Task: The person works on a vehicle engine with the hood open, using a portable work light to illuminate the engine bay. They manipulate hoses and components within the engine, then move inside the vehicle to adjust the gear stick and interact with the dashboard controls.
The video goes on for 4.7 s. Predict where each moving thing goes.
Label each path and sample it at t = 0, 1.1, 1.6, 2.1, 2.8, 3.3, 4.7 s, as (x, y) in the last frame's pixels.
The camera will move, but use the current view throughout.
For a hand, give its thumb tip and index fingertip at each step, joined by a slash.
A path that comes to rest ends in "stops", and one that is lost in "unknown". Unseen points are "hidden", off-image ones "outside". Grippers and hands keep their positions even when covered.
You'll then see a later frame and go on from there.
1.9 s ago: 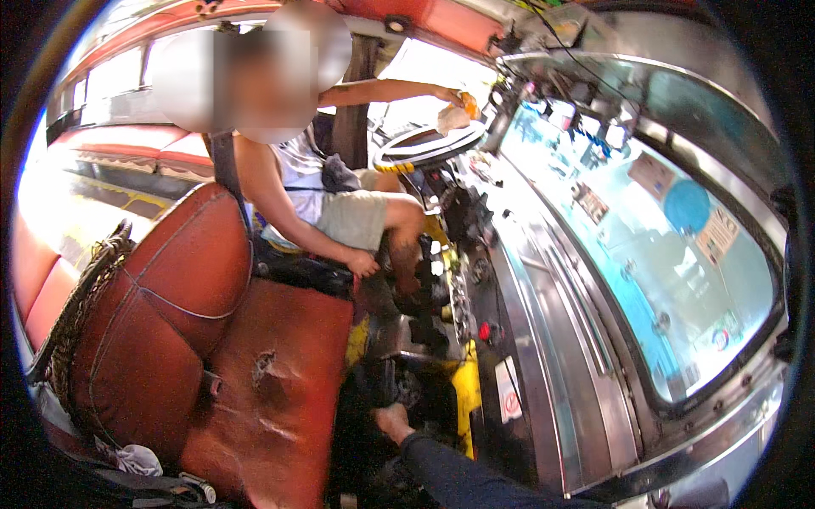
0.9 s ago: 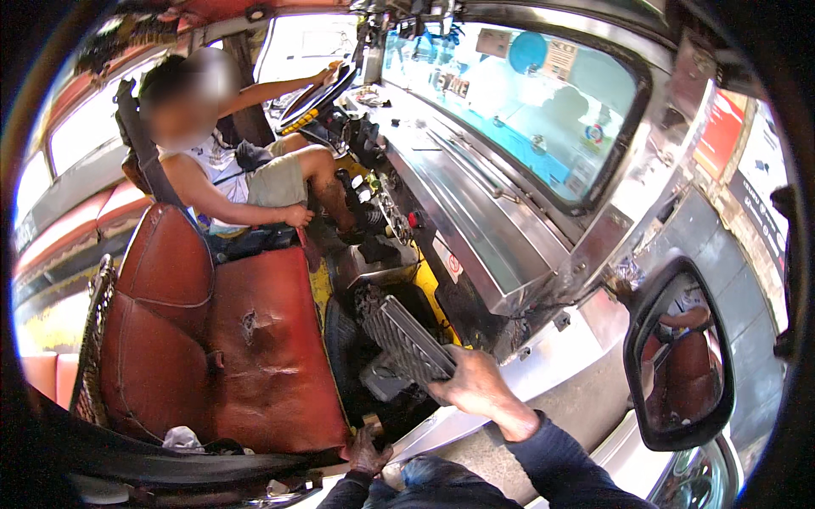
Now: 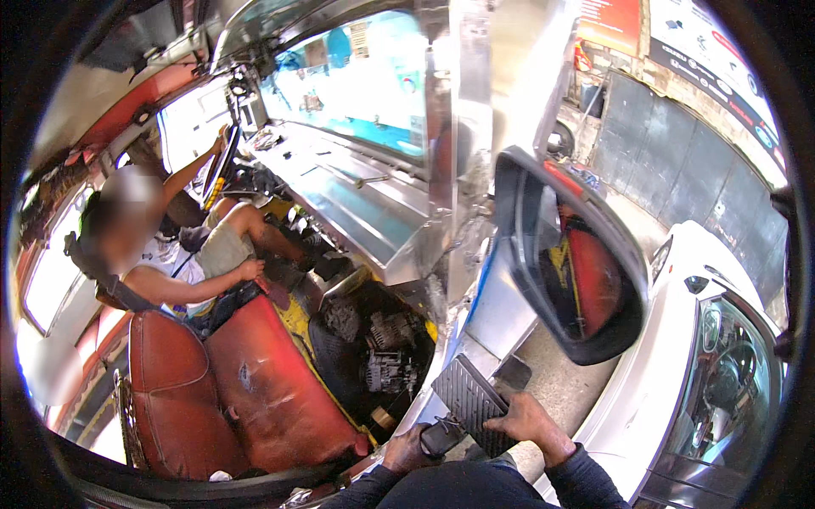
black portable work light with battery: (463, 410) (544, 304) (567, 239) (569, 216) (568, 204) (572, 182) (573, 168)
left hand: (441, 457)/(424, 426) (548, 346)/(517, 324) (572, 264)/(549, 248) (587, 233)/(564, 223) (595, 214)/(576, 217) (600, 188)/(584, 194) (602, 176)/(589, 183)
right hand: (484, 425)/(492, 404) (589, 318)/(584, 323) (608, 294)/(607, 297) (594, 205)/(590, 202) (557, 188)/(551, 184) (563, 182)/(557, 179) (589, 174)/(581, 178)

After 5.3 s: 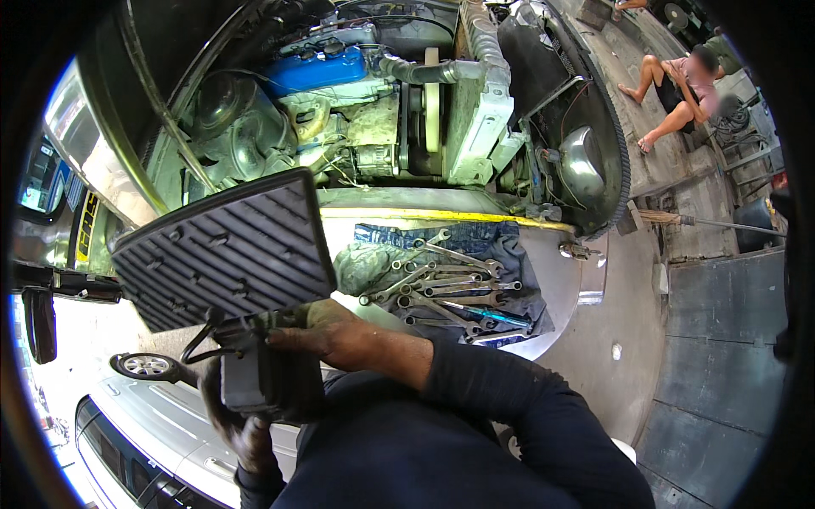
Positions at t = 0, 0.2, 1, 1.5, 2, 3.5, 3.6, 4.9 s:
black portable work light with battery: (244, 290) (233, 295) (270, 231) (449, 156) (425, 185) (344, 197) (345, 196) (372, 182)
left hand: (265, 420)/(218, 365) (257, 414)/(232, 358) (310, 371)/(261, 293) (446, 308)/(389, 201) (292, 312)/(275, 292) (306, 320)/(291, 297) stops
right hand: (263, 341)/(257, 336) (252, 338)/(246, 329) (336, 279)/(307, 281) (463, 264)/(413, 263) (436, 258)/(393, 262) (349, 218)/(316, 224) (350, 219)/(318, 224) (376, 229)/(343, 226)

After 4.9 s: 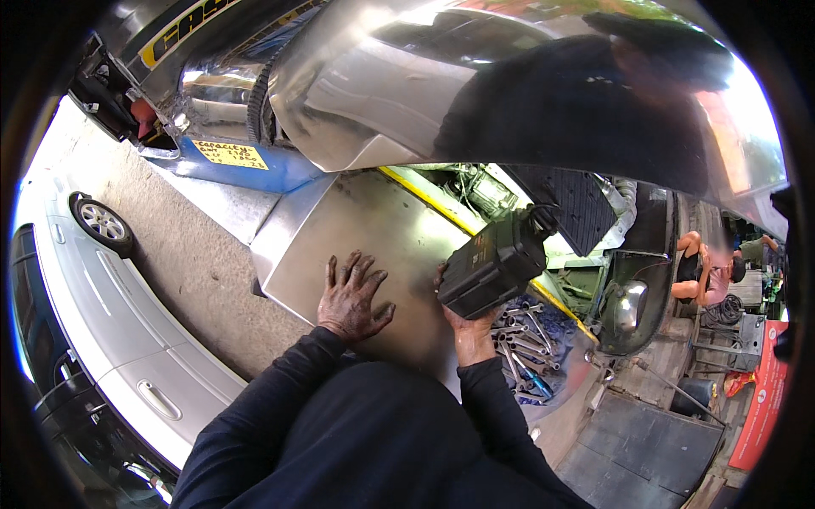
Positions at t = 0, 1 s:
black portable work light with battery: (528, 239) (447, 269)
left hand: (389, 307)/(380, 273) (293, 293)/(289, 276)
right hand: (505, 275)/(475, 251) (418, 332)/(380, 312)

